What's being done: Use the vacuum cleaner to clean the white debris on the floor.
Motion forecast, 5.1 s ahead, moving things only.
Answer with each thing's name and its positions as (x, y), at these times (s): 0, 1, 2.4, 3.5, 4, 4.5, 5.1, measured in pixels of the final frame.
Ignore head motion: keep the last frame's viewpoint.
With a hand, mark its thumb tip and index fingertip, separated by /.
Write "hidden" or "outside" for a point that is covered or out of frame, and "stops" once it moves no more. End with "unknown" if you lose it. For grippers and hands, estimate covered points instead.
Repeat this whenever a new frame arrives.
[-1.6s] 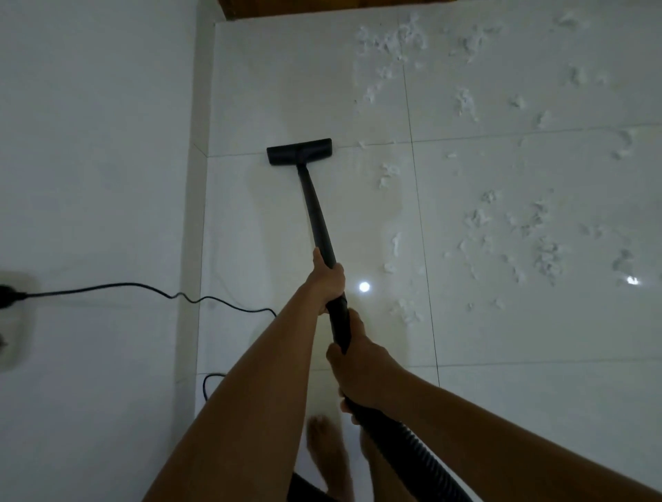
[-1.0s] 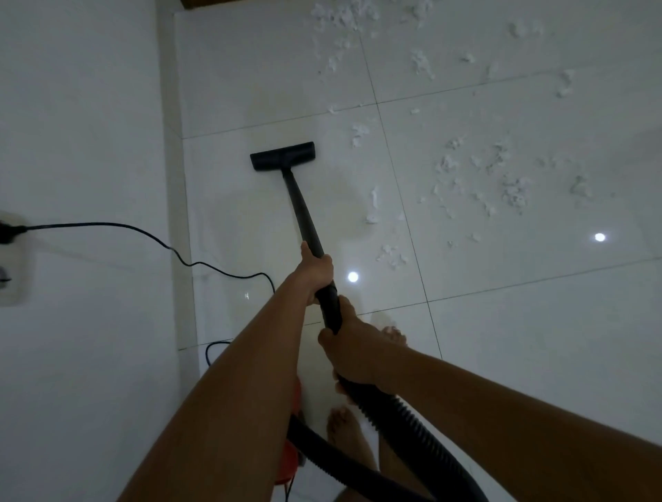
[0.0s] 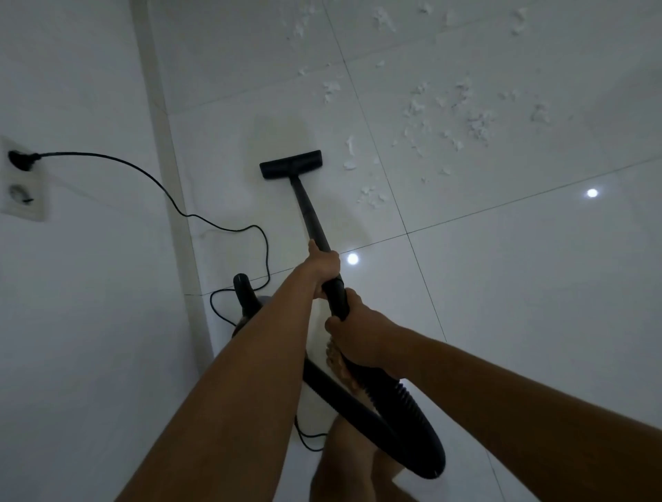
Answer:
black vacuum wand with floor nozzle: (313, 225) (363, 340) (387, 398) (397, 299) (399, 260) (390, 201) (418, 180)
left hand: (334, 258)/(311, 241) (381, 374)/(353, 338) (394, 432)/(375, 399) (411, 343)/(389, 318) (414, 304)/(391, 283) (409, 247)/(386, 231) (436, 220)/(408, 208)
right hand: (329, 317)/(337, 290) (382, 476)/(385, 439) outside/(399, 500) (406, 425)/(423, 391) (418, 381)/(430, 349) (415, 305)/(427, 282) (460, 277)/(460, 249)

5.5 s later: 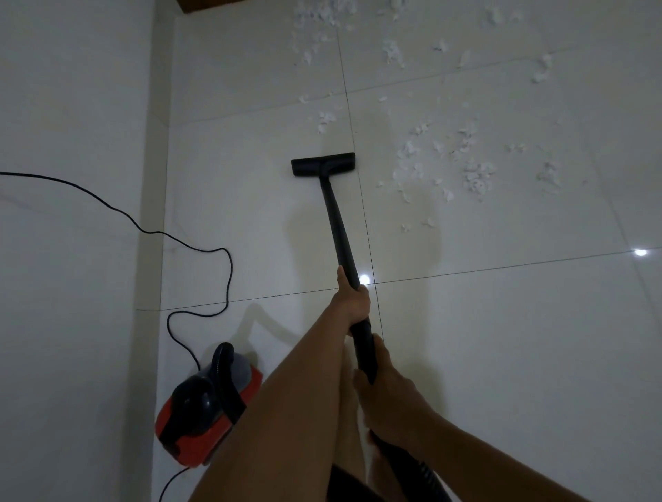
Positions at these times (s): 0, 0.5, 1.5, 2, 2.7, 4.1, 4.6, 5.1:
black vacuum wand with floor nozzle: (342, 243) (325, 210) (314, 180) (314, 189) (310, 174) (301, 122) (306, 103) (310, 72)
left hand: (363, 286)/(339, 266) (347, 257)/(325, 239) (331, 218)/(312, 203) (331, 225)/(313, 210) (328, 214)/(310, 199) (322, 163)/(304, 154) (327, 144)/(308, 137) (329, 115)/(309, 109)
right hand: (355, 365)/(371, 327) (333, 321)/(348, 292) (316, 268)/(336, 244) (314, 276)/(332, 245) (311, 261)/(328, 235) (301, 195)/(316, 174) (309, 173)/(321, 153) (315, 123)/(329, 112)

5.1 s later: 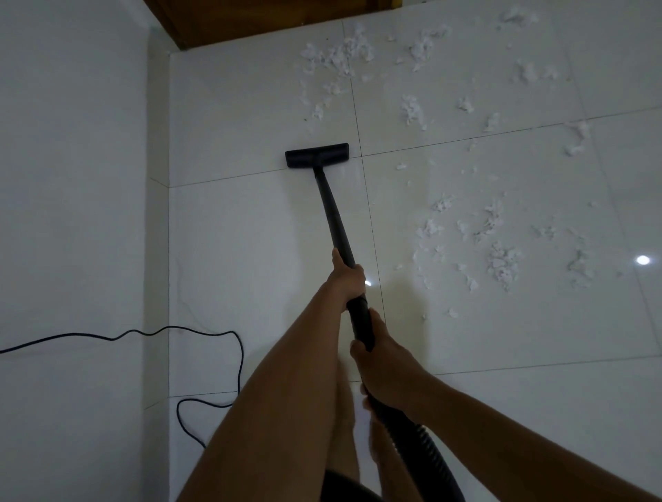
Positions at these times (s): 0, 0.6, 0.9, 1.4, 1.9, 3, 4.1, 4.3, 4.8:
black vacuum wand with floor nozzle: (338, 233) (315, 179) (302, 153) (302, 158) (305, 180) (280, 145) (289, 101) (289, 94) (293, 89)
left hand: (358, 269)/(333, 249) (335, 222)/(315, 205) (320, 195)/(302, 180) (321, 198)/(303, 182) (327, 222)/(307, 207) (302, 188)/(286, 174) (307, 145)/(291, 133) (307, 139)/(292, 127) (311, 133)/(295, 121)
right hand: (352, 339)/(364, 303) (320, 273)/(335, 245) (300, 236)/(312, 212) (300, 241)/(314, 216) (303, 276)/(320, 241) (264, 210)/(291, 213) (284, 182)/(298, 161) (285, 174)/(300, 154) (291, 162)/(308, 146)

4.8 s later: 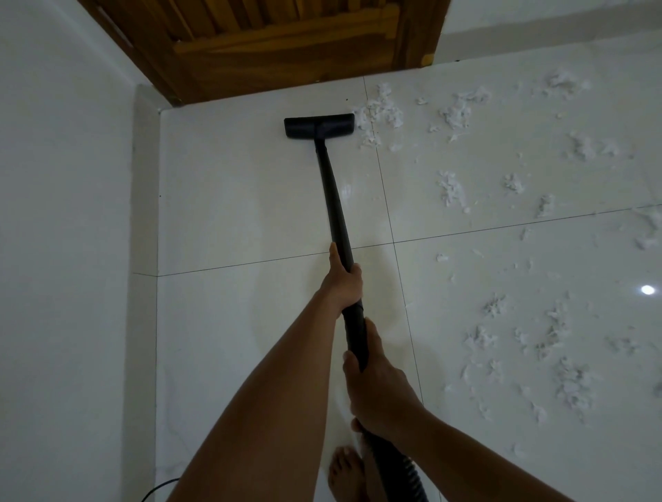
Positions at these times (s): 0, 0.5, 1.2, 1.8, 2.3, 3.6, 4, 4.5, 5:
black vacuum wand with floor nozzle: (336, 217) (340, 234) (344, 213) (334, 169) (334, 158) (349, 153) (346, 147) (338, 147) (329, 129)
left hand: (356, 265)/(331, 242) (360, 283)/(335, 258) (364, 263)/(338, 240) (351, 224)/(328, 202) (351, 214)/(329, 192) (367, 209)/(344, 190) (363, 200)/(340, 180) (357, 203)/(333, 183) (351, 186)/(326, 166)
right hand: (345, 349)/(365, 311) (350, 382)/(369, 337) (351, 352)/(374, 310) (329, 293)/(353, 259) (332, 276)/(352, 245) (348, 271)/(369, 234) (346, 260)/(365, 224) (336, 265)/(353, 225) (326, 235)/(336, 201)

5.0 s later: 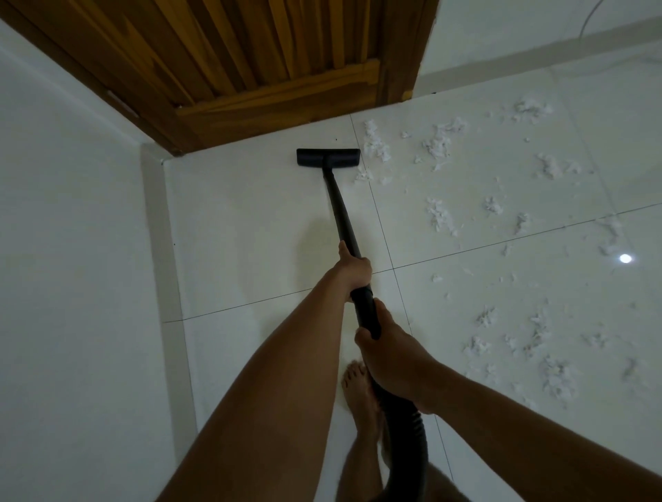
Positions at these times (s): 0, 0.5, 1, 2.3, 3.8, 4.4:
black vacuum wand with floor nozzle: (344, 227) (348, 196) (356, 183) (355, 195) (417, 397) (418, 476)
left hand: (364, 262)/(340, 241) (366, 234)/(342, 216) (372, 223)/(350, 204) (371, 233)/(350, 216) (432, 415)/(398, 381) (430, 487)/(396, 447)
right hand: (359, 331)/(360, 295) (365, 293)/(367, 259) (372, 275)/(370, 243) (369, 292)/(371, 256) outside/(457, 492) outside

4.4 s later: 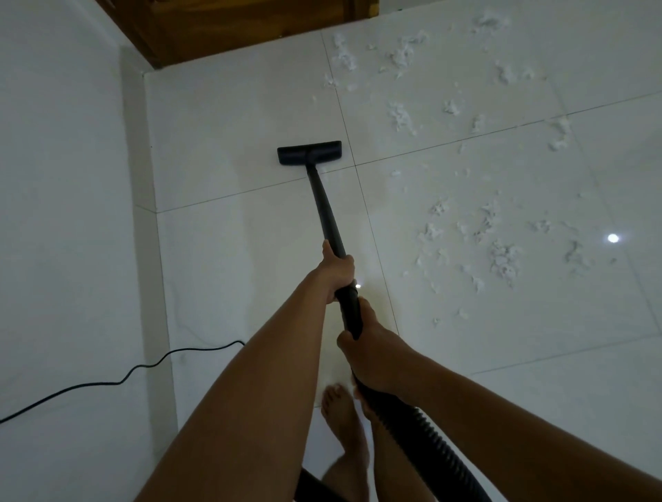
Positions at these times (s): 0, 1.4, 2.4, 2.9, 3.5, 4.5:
black vacuum wand with floor nozzle: (329, 225) (405, 439) (411, 440) (412, 441) (416, 418) (394, 328)
left hand: (348, 259)/(324, 240) (417, 451)/(385, 412) (424, 466)/(394, 428) (426, 464)/(395, 427) (427, 443)/(397, 408) (405, 361)/(378, 333)
right hand: (341, 334)/(350, 293) outside outside outside outside (412, 474)/(422, 421)

